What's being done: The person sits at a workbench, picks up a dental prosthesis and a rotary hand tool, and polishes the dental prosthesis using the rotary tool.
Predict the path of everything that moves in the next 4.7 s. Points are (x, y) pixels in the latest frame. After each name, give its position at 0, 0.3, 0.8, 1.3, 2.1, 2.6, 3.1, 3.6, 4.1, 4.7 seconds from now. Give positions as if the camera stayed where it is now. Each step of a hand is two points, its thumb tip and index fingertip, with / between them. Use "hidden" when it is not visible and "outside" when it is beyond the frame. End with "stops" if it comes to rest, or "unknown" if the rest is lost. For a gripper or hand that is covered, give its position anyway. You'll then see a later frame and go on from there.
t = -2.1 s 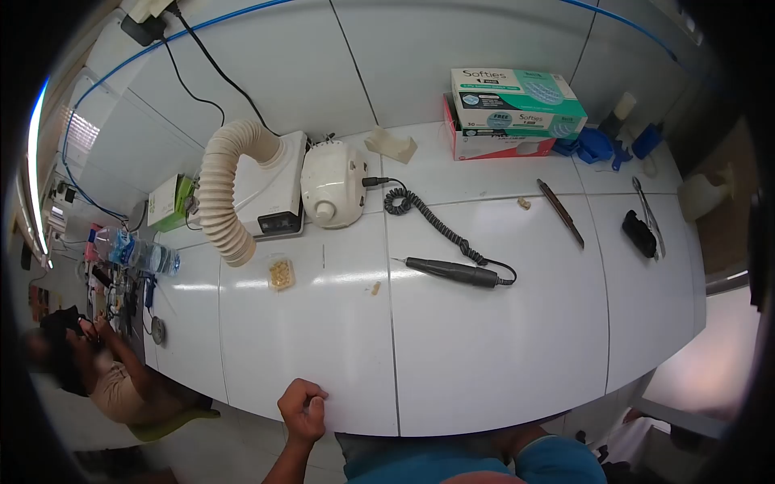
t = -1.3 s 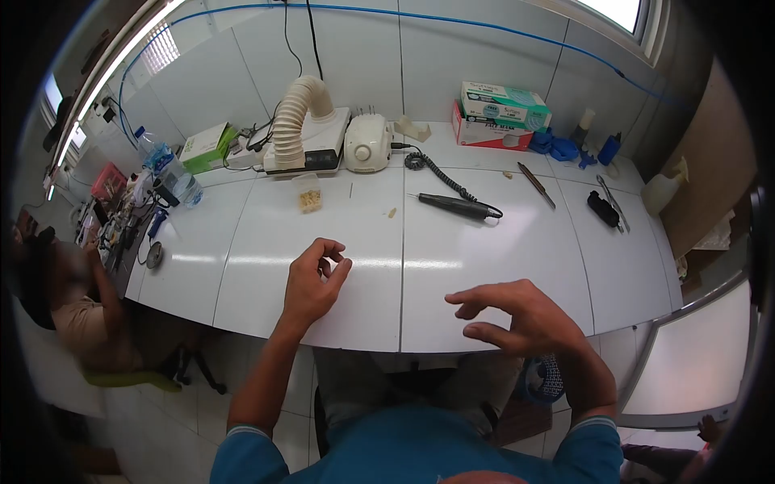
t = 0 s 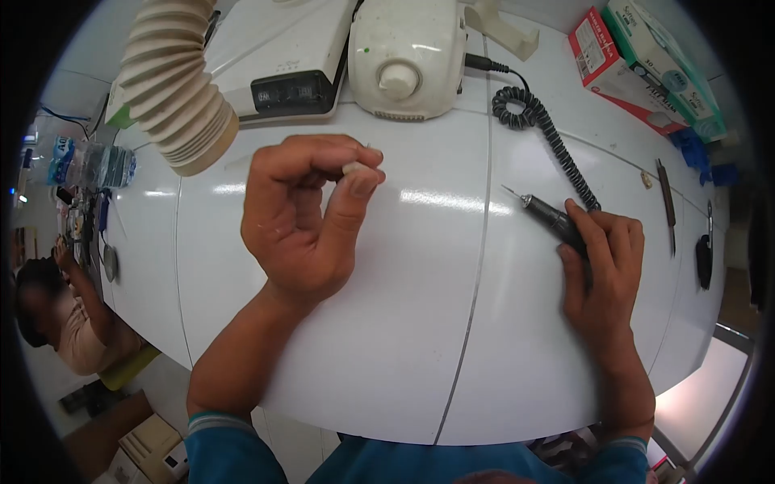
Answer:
small ivory dental prosthesis: (355, 168) (400, 180) (488, 156) (487, 208) (486, 220) (487, 216) (486, 208) (489, 218) (490, 228) (490, 243)
black corded rotary handpiece: (561, 225) (560, 223) (570, 213) (566, 223) (543, 250) (542, 250) (546, 246) (544, 245) (543, 246) (543, 254)
left hand: (358, 175)/(336, 153) (403, 196)/(397, 165) (497, 181)/(487, 136) (487, 231)/(492, 191) (488, 245)/(497, 206) (491, 239)/(500, 202) (489, 231)/(496, 194) (491, 240)/(496, 206) (494, 252)/(499, 216) (496, 267)/(497, 233)
right hand: (568, 249)/(571, 207) (566, 249)/(577, 205) (569, 240)/(590, 240) (557, 240)/(580, 216) (525, 263)/(562, 256) (526, 265)/(562, 257) (530, 261)/(564, 256) (530, 261)/(563, 254) (529, 260)/(562, 255) (531, 266)/(562, 265)

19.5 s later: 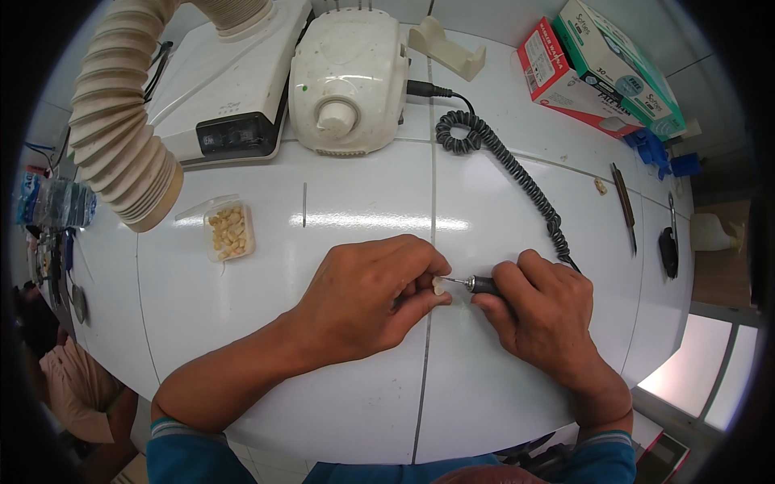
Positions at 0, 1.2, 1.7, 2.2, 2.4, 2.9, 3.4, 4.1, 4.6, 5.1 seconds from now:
left hand: (441, 304)/(438, 276) (441, 303)/(438, 275) (442, 304)/(437, 277) (442, 305)/(437, 278) (442, 304)/(437, 277) (440, 304)/(437, 276) (441, 299)/(442, 272) (439, 299)/(444, 271) (436, 286)/(452, 259) (436, 292)/(448, 260)

